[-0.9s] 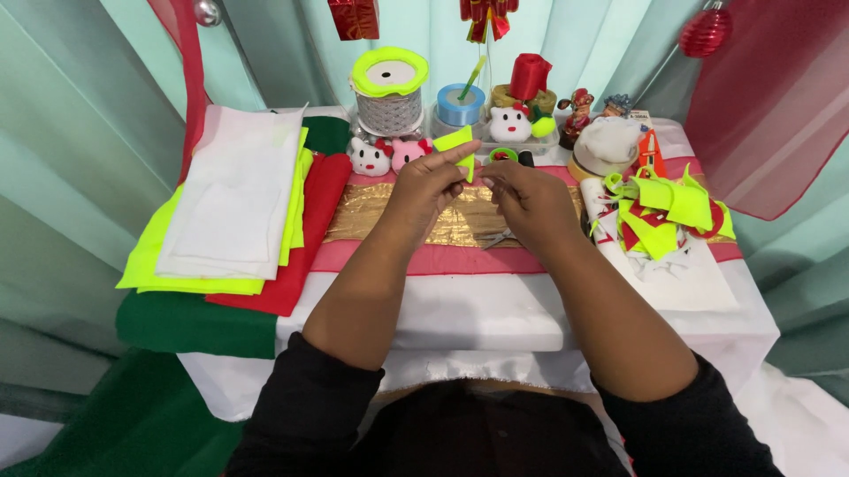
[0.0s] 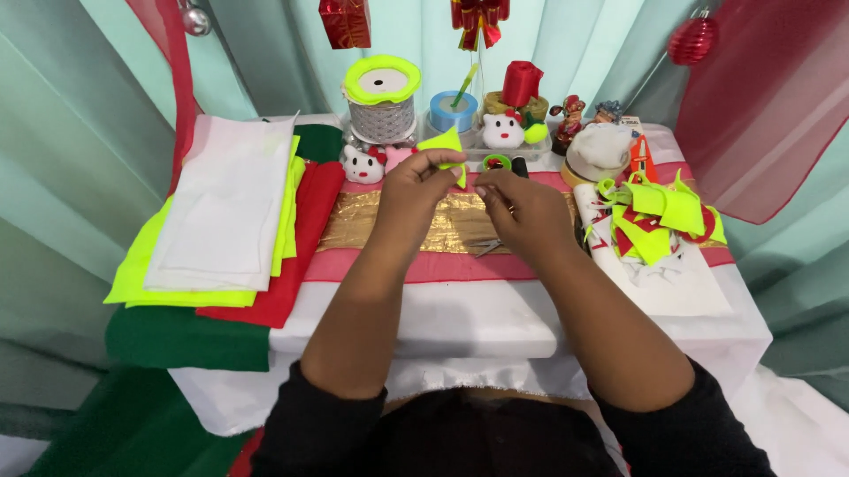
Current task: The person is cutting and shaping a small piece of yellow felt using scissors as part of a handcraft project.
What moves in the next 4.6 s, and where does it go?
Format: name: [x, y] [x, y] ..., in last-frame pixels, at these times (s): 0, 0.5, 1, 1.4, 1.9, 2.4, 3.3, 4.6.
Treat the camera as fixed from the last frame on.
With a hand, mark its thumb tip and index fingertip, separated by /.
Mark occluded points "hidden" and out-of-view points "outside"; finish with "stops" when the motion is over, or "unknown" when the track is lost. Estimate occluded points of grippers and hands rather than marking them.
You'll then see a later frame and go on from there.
small neon yellow felt piece: [446, 147] [445, 194] [441, 209] [451, 213] [457, 216] [458, 218] stops
sewing needle with thread: [474, 189] [495, 231] [477, 249] stops
left hand: [459, 171]/[464, 150] [457, 223]/[462, 209] [457, 243]/[457, 218] [461, 248]/[463, 220] [465, 253]/[468, 223] [467, 255]/[470, 226] [467, 257]/[471, 227] [474, 259]/[475, 228]
right hand: [486, 190]/[477, 180] [507, 228]/[497, 223] [491, 252]/[485, 245] [490, 250]/[483, 241] [489, 249]/[480, 241] [490, 251]/[478, 242] [492, 250]/[480, 243] [499, 254]/[482, 254]

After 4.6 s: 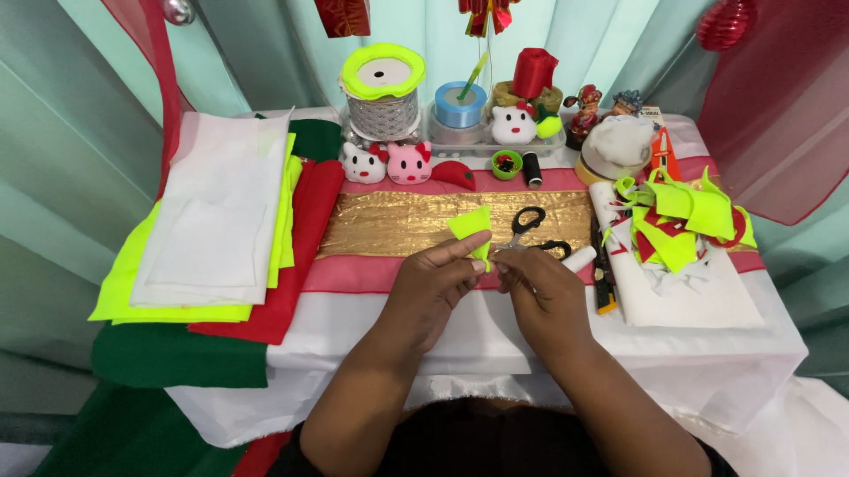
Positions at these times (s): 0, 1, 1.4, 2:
sewing needle with thread: [494, 262] [497, 268] [490, 268] [678, 278]
right hand: [511, 264]/[493, 264] [506, 262]/[501, 250] [497, 268]/[491, 261] [726, 301]/[719, 272]

